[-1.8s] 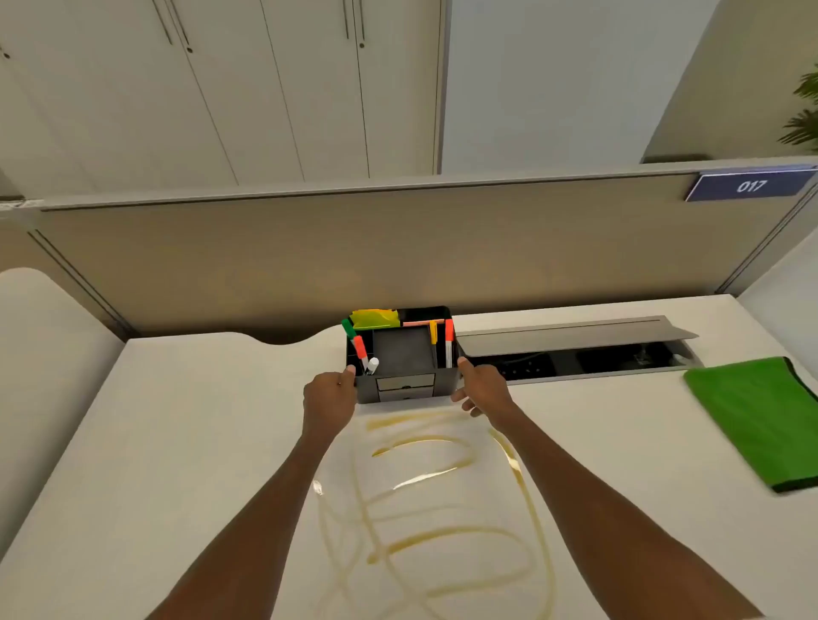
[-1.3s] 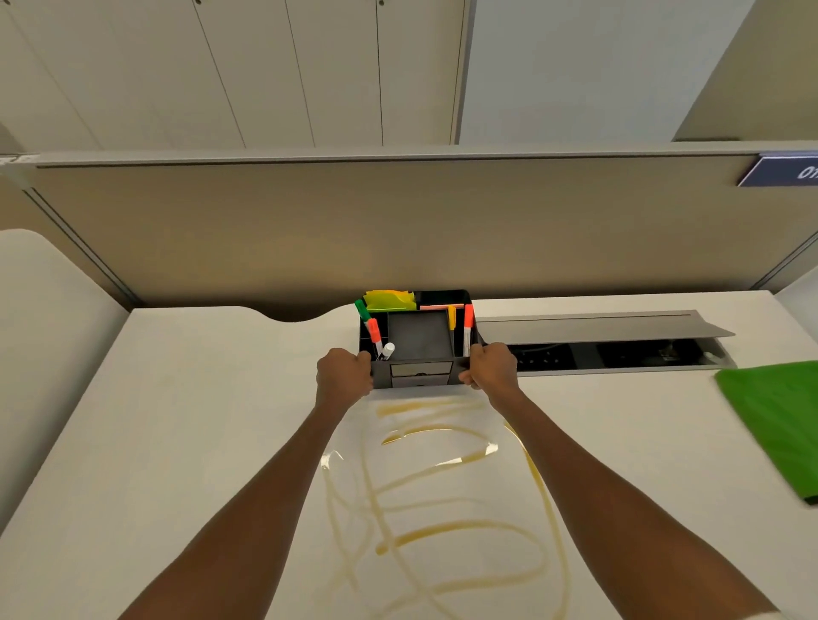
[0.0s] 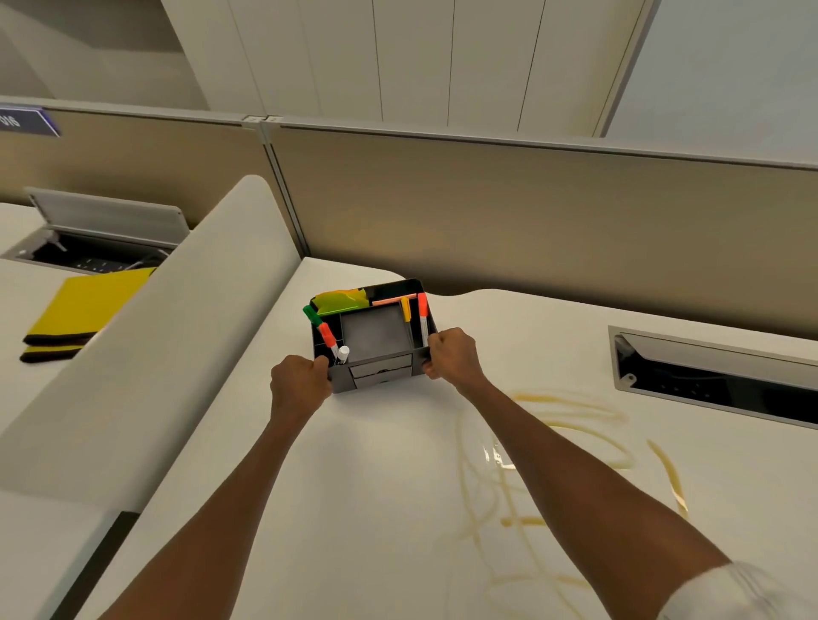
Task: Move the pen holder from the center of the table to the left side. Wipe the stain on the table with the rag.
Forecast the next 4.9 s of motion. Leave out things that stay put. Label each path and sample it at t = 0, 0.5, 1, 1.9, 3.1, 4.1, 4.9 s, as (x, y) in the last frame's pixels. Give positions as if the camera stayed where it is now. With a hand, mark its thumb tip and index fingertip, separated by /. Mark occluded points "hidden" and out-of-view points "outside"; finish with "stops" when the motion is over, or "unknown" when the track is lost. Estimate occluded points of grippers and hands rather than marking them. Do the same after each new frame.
black pen holder with markers: (372, 337) (352, 350) stops
green rag with black trim: outside outside outside outside outside outside (768, 471)
left hand: (320, 370)/(321, 392) (299, 385)/(307, 411) (301, 385)/(310, 408) (516, 456)/(493, 414) outside outside (783, 468)/(774, 454)
right hand: (438, 339)/(434, 357) (418, 343)/(414, 363) (429, 345)/(430, 365) (717, 459)/(692, 459) outside outside outside

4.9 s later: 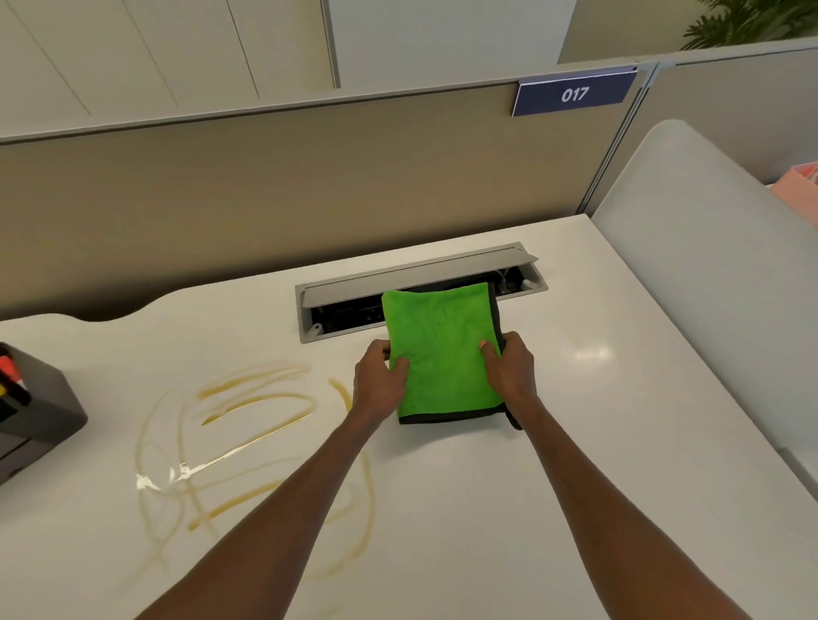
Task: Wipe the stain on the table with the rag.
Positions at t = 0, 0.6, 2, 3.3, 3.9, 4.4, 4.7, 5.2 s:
green rag with black trim: (445, 354) (315, 393) (293, 401) (163, 424) (71, 498) (22, 600) outside outside
left hand: (398, 359)/(396, 349) (285, 397)/(283, 386) (79, 476)/(81, 449) (78, 479)/(74, 447) (46, 482)/(55, 453) (29, 536)/(32, 502) (19, 561)/(22, 524) (16, 581)/(11, 543)
right hand: (487, 342)/(495, 345) (375, 370)/(392, 362) (302, 402)/(308, 367) (186, 403)/(209, 378) (124, 470)/(117, 436) (98, 554)/(87, 510) (77, 602)/(81, 542) outside/(82, 604)

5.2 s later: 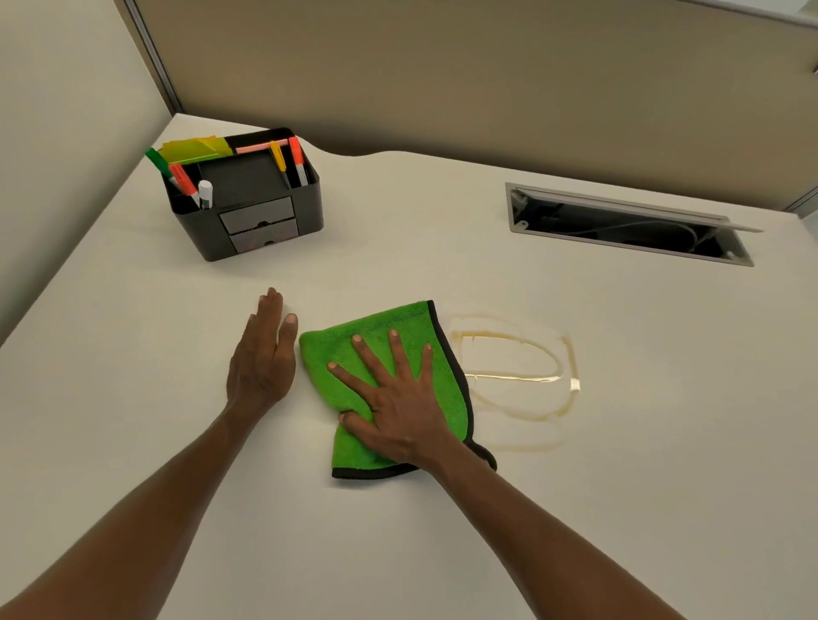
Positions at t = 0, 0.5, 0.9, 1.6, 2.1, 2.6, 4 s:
green rag with black trim: (390, 390) (441, 420) (498, 426) (547, 409) (558, 360) (501, 327) (411, 386)
left hand: (288, 319)/(275, 293) (293, 322)/(276, 294) (295, 322)/(276, 295) (297, 325)/(279, 298) (301, 324)/(279, 297) stops
right hand: (342, 408)/(336, 358) (399, 431)/(394, 378) (452, 430)/(452, 379) (505, 406)/(506, 360) (518, 351)/(517, 317) (457, 316)/(459, 285) (353, 391)/(357, 345)

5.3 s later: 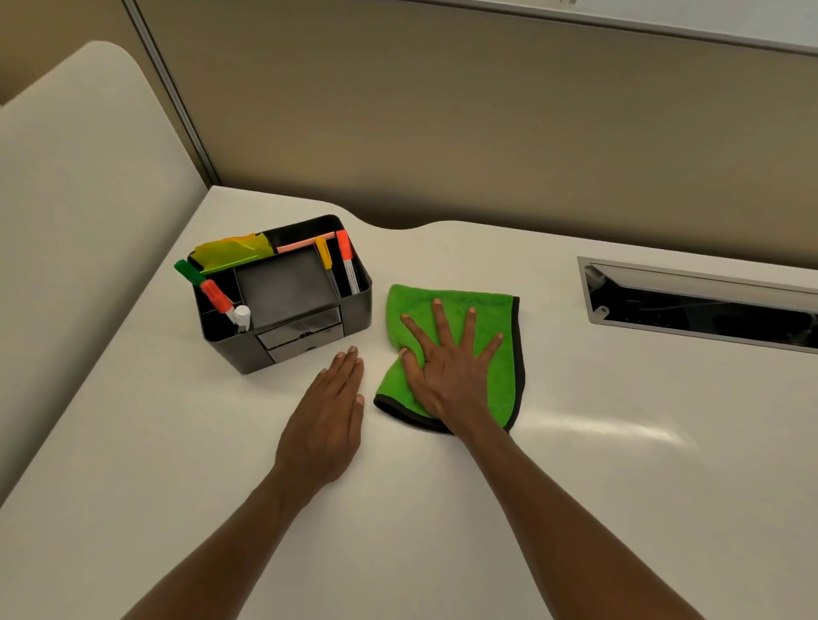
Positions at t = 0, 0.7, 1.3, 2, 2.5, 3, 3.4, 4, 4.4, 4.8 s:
green rag with black trim: (455, 358) (473, 305) (541, 317) (636, 387) (636, 404) (478, 318) (448, 306) (440, 380) (413, 424) (398, 506)
left hand: (356, 395)/(356, 359) (361, 392)/(360, 353) (362, 393)/(359, 353) (363, 399)/(357, 356) (363, 395)/(357, 355) (361, 391)/(358, 354) (361, 389)/(358, 351) (344, 380)/(340, 344) (305, 422)/(299, 377) (284, 491)/(275, 439)
right hand: (405, 348)/(409, 313) (430, 299)/(429, 270) (497, 308)/(499, 279) (587, 373)/(588, 338) (583, 379)/(595, 349) (430, 310)/(433, 281) (405, 303)/(396, 279) (386, 378)/(386, 339) (357, 436)/(344, 390) (341, 538)/(318, 483)

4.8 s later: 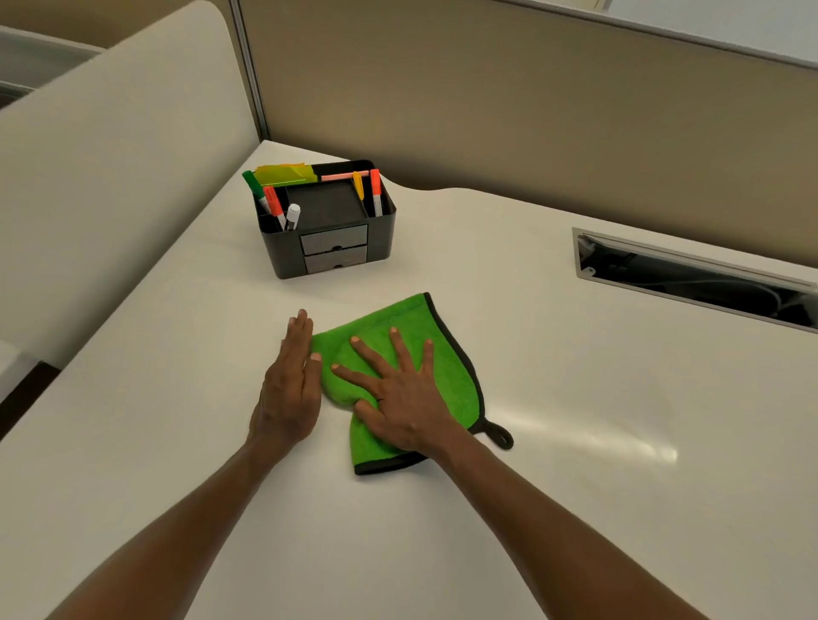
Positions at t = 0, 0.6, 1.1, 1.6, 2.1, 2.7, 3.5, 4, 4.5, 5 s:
green rag with black trim: (401, 382) (428, 477) (479, 539) (598, 562) (660, 535) (652, 401) (607, 369) (586, 434) (545, 473) (447, 435)
left hand: (311, 354)/(306, 319) (321, 411)/(316, 372) (352, 501)/(325, 442) (468, 555)/(439, 477) (542, 566)/(518, 478) (587, 492)/(549, 410) (538, 466)/(505, 402) (529, 477)/(498, 410) (391, 419)/(364, 366) (341, 358)/(329, 319)
right hand: (353, 396)/(337, 359) (364, 501)/(354, 446) (421, 556)/(409, 495) (534, 564)/(530, 501) (589, 520)/(596, 465) (596, 388)/(600, 349) (556, 363)/(551, 331) (530, 434)/(525, 390) (479, 475)/(480, 421) (384, 441)/(390, 389)

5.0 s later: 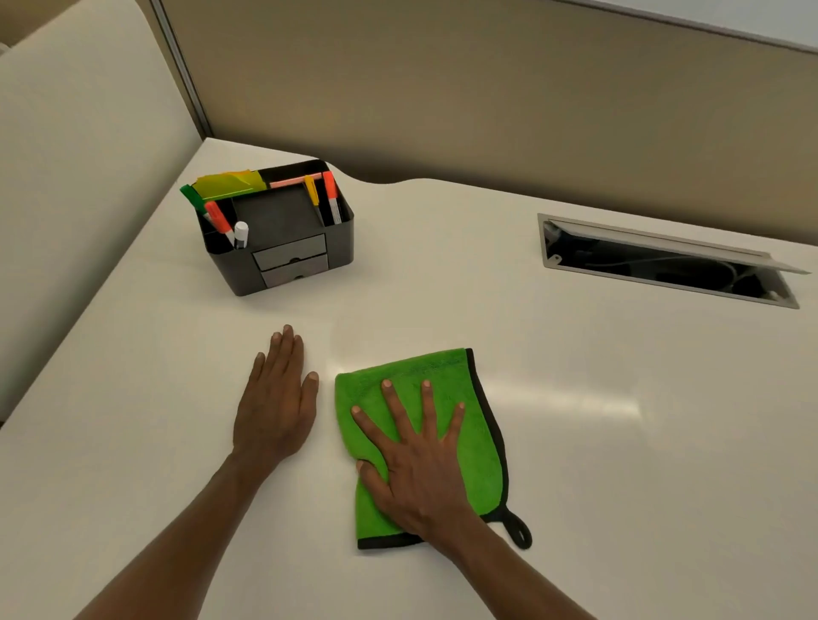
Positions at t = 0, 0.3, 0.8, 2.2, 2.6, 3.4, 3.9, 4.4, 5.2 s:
green rag with black trim: (422, 446) (389, 398) (389, 335) (392, 446) (460, 493) (613, 495) (559, 404) (438, 355) (361, 398)
left hand: (309, 376)/(294, 336) (303, 350)/(296, 320) (304, 351)/(293, 319) (283, 399)/(264, 362) (301, 410)/(281, 369) (314, 416)/(293, 371) (314, 416)/(296, 371) (308, 417)/(295, 369) (312, 401)/(281, 352)
right hand: (359, 459)/(361, 405) (330, 410)/(331, 363) (338, 336)/(339, 300) (330, 464)/(332, 410) (405, 503)/(405, 448) (549, 475)/(561, 427) (501, 386)/(519, 350) (377, 349)/(392, 310) (300, 412)/(295, 372)

